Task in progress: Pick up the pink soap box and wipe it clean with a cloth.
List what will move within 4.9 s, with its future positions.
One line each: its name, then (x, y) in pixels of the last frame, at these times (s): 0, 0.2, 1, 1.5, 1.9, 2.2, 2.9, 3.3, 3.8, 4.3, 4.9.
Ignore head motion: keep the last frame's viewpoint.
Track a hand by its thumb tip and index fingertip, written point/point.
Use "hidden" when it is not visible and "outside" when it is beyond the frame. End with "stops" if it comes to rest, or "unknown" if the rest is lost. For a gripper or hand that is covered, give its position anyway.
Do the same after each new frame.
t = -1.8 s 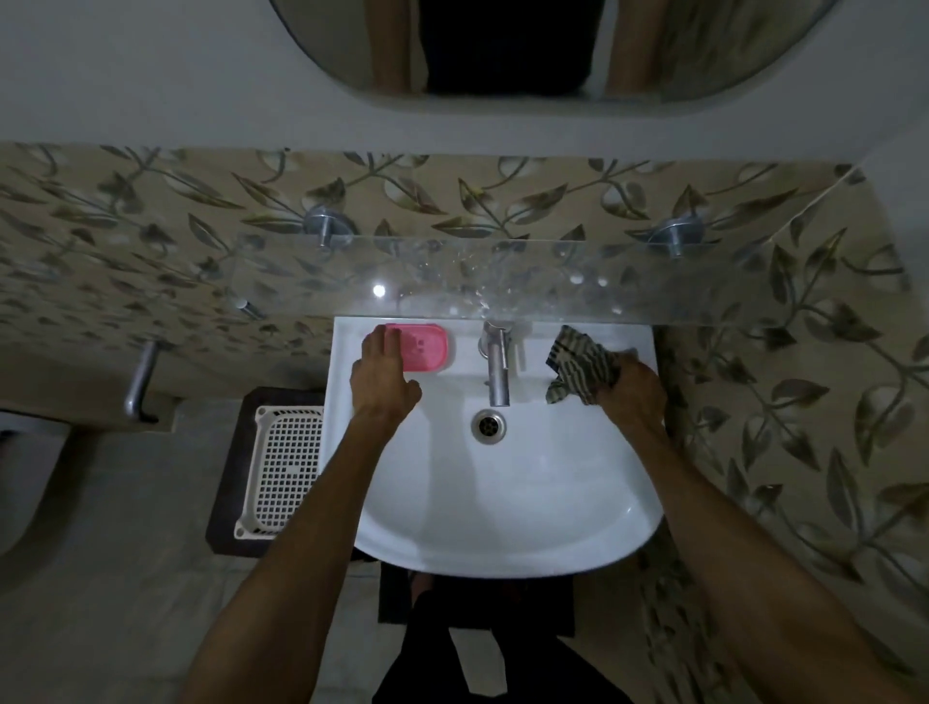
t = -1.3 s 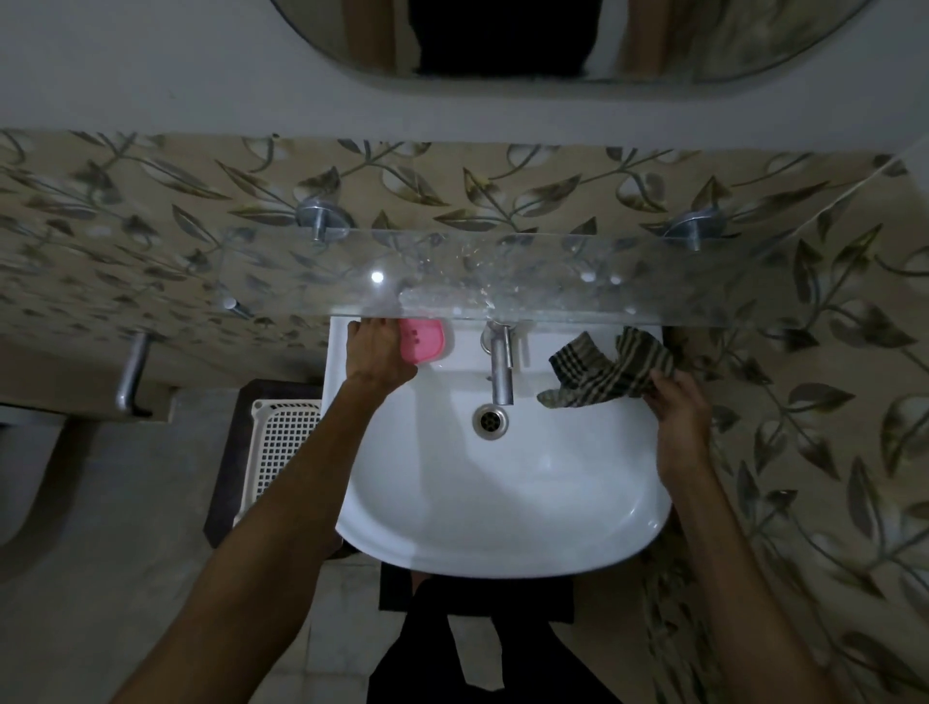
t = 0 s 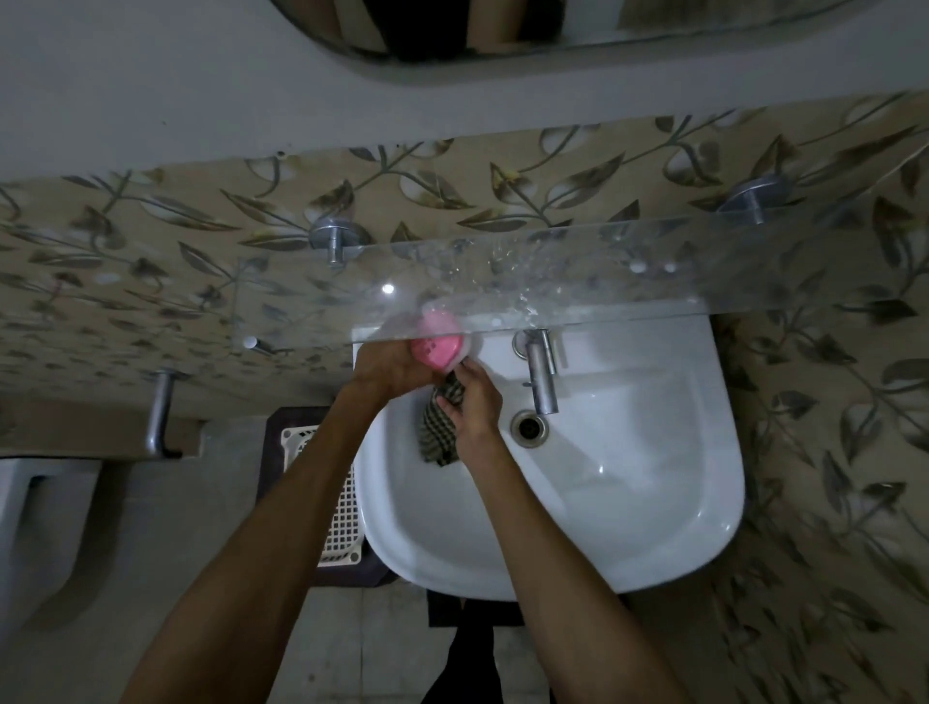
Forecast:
pink plastic soap box: (434, 344) (435, 346) (417, 394) (474, 432) (489, 432) (495, 448) (518, 433) (536, 451) (535, 440) (548, 455) (524, 434)
dark checkered cloth: (440, 424) (439, 424) (502, 436) (577, 497) (572, 458) (563, 460) (576, 501) (640, 463) (617, 520) (608, 532) (600, 578)
left hand: (450, 373)/(429, 337) (451, 376)/(423, 328) (426, 409)/(445, 377) (454, 399)/(515, 407) (526, 427)/(485, 393) (495, 444)/(517, 415) (487, 405)/(537, 394) (518, 407)/(563, 393) (529, 409)/(558, 392) (539, 428)/(587, 428) (504, 424)/(549, 399)
right hand: (453, 366)/(455, 356) (448, 361)/(453, 360) (504, 421)/(505, 415) (600, 413)/(593, 395) (555, 420)/(557, 419) (545, 436)/(548, 447) (547, 488)/(542, 492) (596, 435)/(603, 428) (594, 437)/(596, 446) (575, 422)/(586, 450) (546, 458)/(559, 474)

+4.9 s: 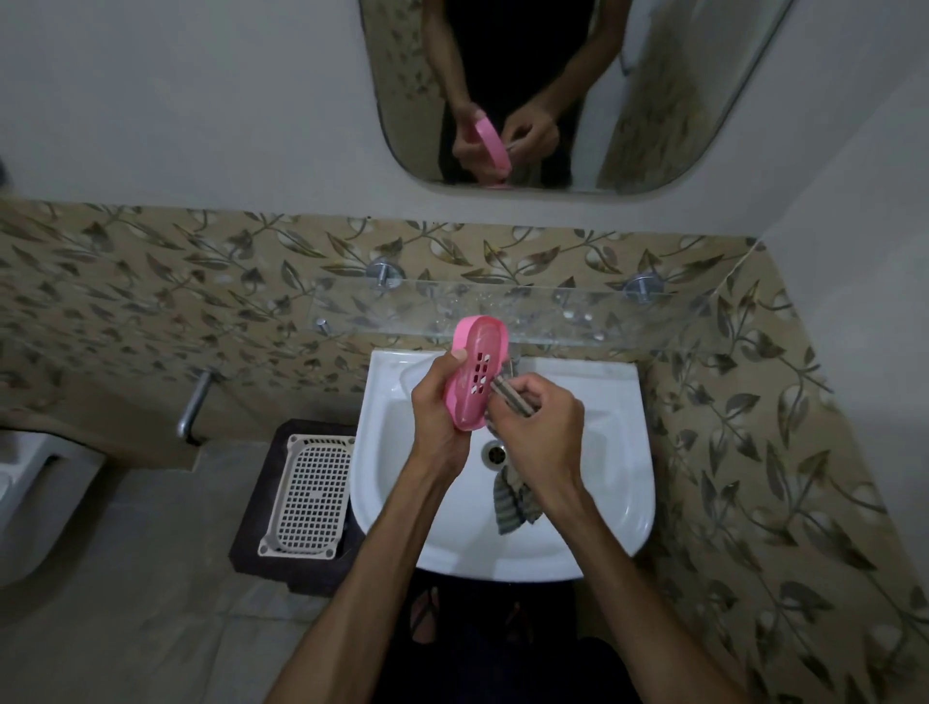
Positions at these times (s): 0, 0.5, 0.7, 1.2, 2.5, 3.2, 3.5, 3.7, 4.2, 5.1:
dark checkered cloth: (512, 472) (486, 426) (500, 405) (506, 405) (518, 424) (512, 430) (504, 431) (512, 421) (494, 412) (514, 442)
left hand: (466, 358)/(493, 354) (447, 349)/(488, 352) (458, 344)/(493, 352) (453, 351)/(484, 364) (454, 356)/(489, 355) (457, 355)/(479, 352) (459, 355)/(482, 352) (466, 350)/(492, 349) (457, 352)/(496, 349) (453, 340)/(496, 355)
right hand: (489, 396)/(496, 405) (464, 421)/(460, 410) (485, 401)/(475, 379) (505, 399)/(485, 378) (508, 417)/(495, 413) (484, 417)/(483, 409) (477, 418)/(475, 409) (484, 408)/(485, 399) (470, 396)/(472, 386) (496, 435)/(487, 422)

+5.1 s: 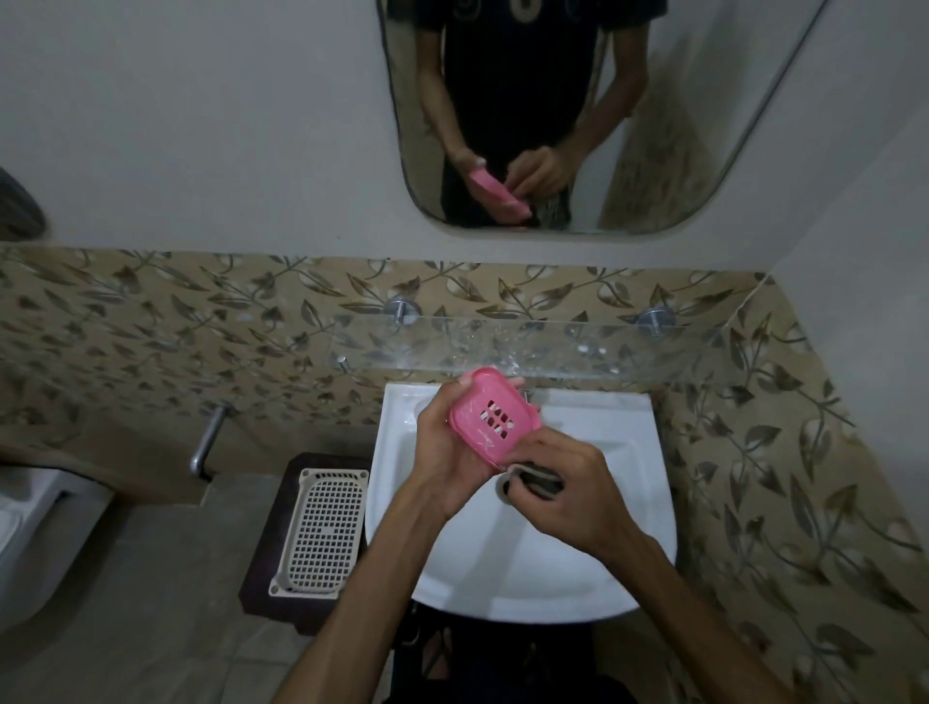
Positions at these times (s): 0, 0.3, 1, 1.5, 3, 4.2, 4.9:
dark checkered cloth: (537, 479) (542, 467) (522, 465) (527, 451) (532, 514) (539, 436) (533, 466)
left hand: (475, 377)/(515, 390) (479, 387)/(508, 376) (467, 398)/(500, 376) (464, 385)/(500, 378) (478, 402)/(508, 387) (469, 435)/(491, 389) (485, 439)/(499, 388)
right hand: (519, 471)/(509, 458) (522, 444)/(518, 434) (510, 444)/(504, 429) (509, 436)/(505, 419) (521, 436)/(521, 442) (527, 419)/(526, 407) (522, 443)/(515, 427)

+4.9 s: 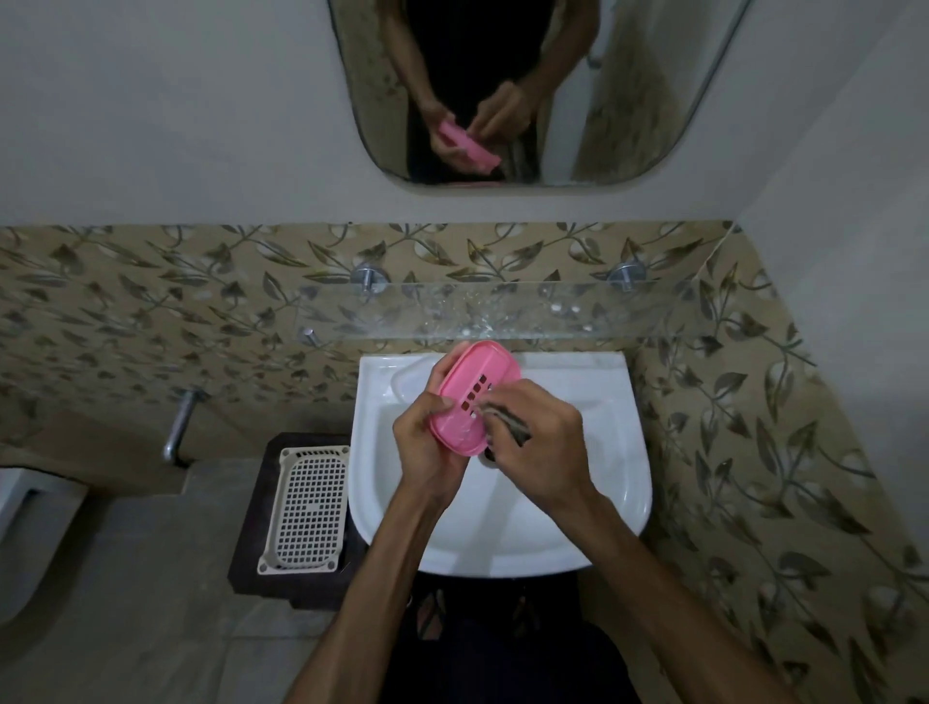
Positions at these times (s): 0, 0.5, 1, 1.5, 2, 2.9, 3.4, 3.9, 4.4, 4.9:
pink plastic soap box: (475, 396) (476, 385) (477, 387) (484, 381) (488, 383) (476, 384) (474, 384) (481, 387) (495, 393) (483, 386)
dark checkered cloth: (509, 425) (508, 436) (516, 435) (519, 431) (508, 436) (521, 447) (539, 437) (541, 429) (618, 417) (505, 454)
left hand: (460, 401)/(472, 350) (456, 392)/(470, 347) (457, 394)/(471, 348) (464, 385)/(474, 341) (466, 390)/(479, 342) (479, 378)/(504, 371) (473, 361)/(510, 358) (480, 359)/(517, 362) (500, 361)/(524, 375) (483, 359)/(514, 371)
right hand: (498, 404)/(490, 388) (492, 425)/(480, 412) (501, 428)/(486, 414) (509, 425)/(490, 414) (513, 430)/(485, 427) (526, 436)/(498, 428) (519, 424)/(506, 408) (526, 420)/(513, 404) (535, 442)/(512, 441) (504, 448)/(474, 440)

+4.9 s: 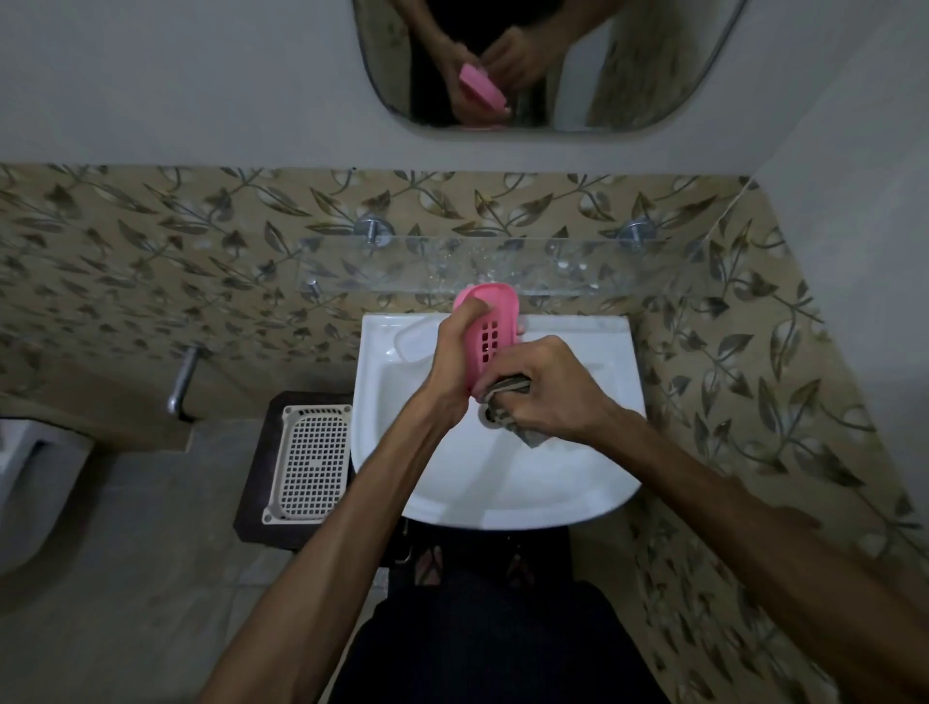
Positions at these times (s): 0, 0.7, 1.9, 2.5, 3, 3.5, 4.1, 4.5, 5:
pink plastic soap box: (488, 337) (465, 325) (487, 285) (484, 291) (483, 305) (491, 330) (487, 309) stops
dark checkered cloth: (508, 404) (519, 384) (533, 345) (522, 405) (555, 365) (567, 350) (532, 365) (545, 356) (527, 364)
left hand: (488, 309)/(519, 323) (456, 299)/(491, 298) (482, 270)/(513, 257) (486, 291)/(509, 259) (472, 282)/(520, 279) (469, 345)/(516, 280) (474, 324)/(501, 264) (473, 322)/(506, 263) (463, 323)/(500, 267)
right hand: (507, 398)/(478, 389) (510, 374)/(489, 353) (514, 329)/(512, 311) (521, 330)/(520, 322) (532, 326)/(530, 320) (549, 333)/(540, 317) (521, 347)/(509, 329) (530, 337)/(525, 321) (513, 343)/(506, 328)

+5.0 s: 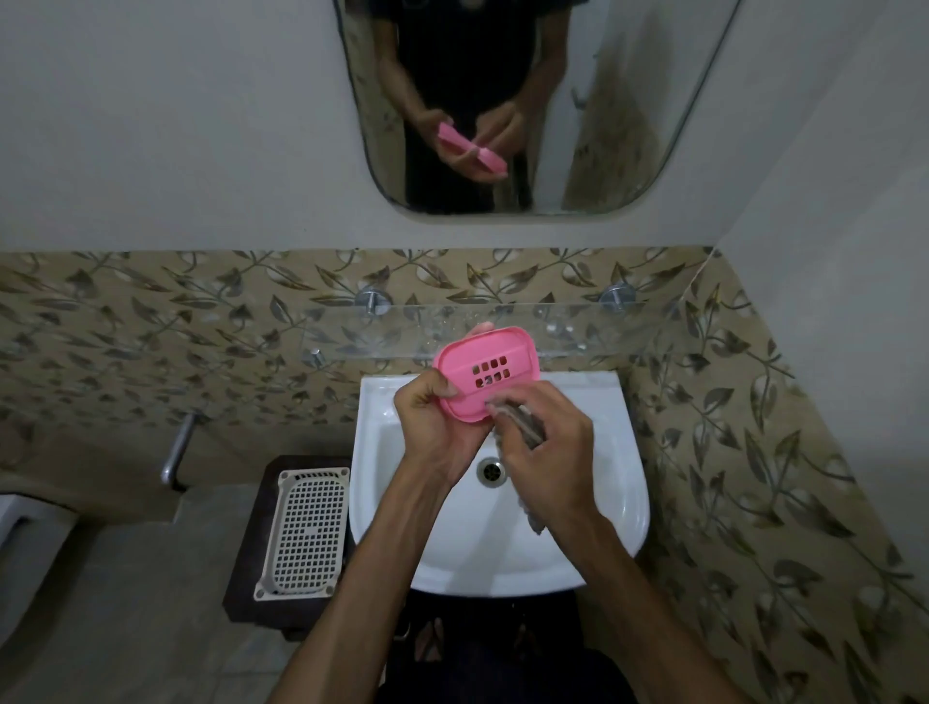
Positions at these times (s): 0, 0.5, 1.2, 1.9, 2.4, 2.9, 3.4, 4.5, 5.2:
dark checkered cloth: (523, 427) (514, 430) (517, 426) (498, 454) (520, 455) (521, 466) (524, 464) (522, 453) (521, 454)
left hand: (461, 390)/(493, 336) (451, 386)/(482, 338) (466, 399)/(495, 336) (485, 373)/(503, 347) (480, 375)/(512, 371) (484, 367)/(512, 367) (476, 368)/(513, 366) (464, 377)/(500, 366) (460, 353)/(500, 362)
right hand: (508, 407)/(501, 392) (507, 413)/(495, 395) (501, 412)/(489, 392) (473, 435)/(467, 420) (515, 443)/(496, 429) (519, 441)/(494, 422) (512, 439)/(493, 426) (510, 438)/(489, 421) (528, 449)/(501, 434)

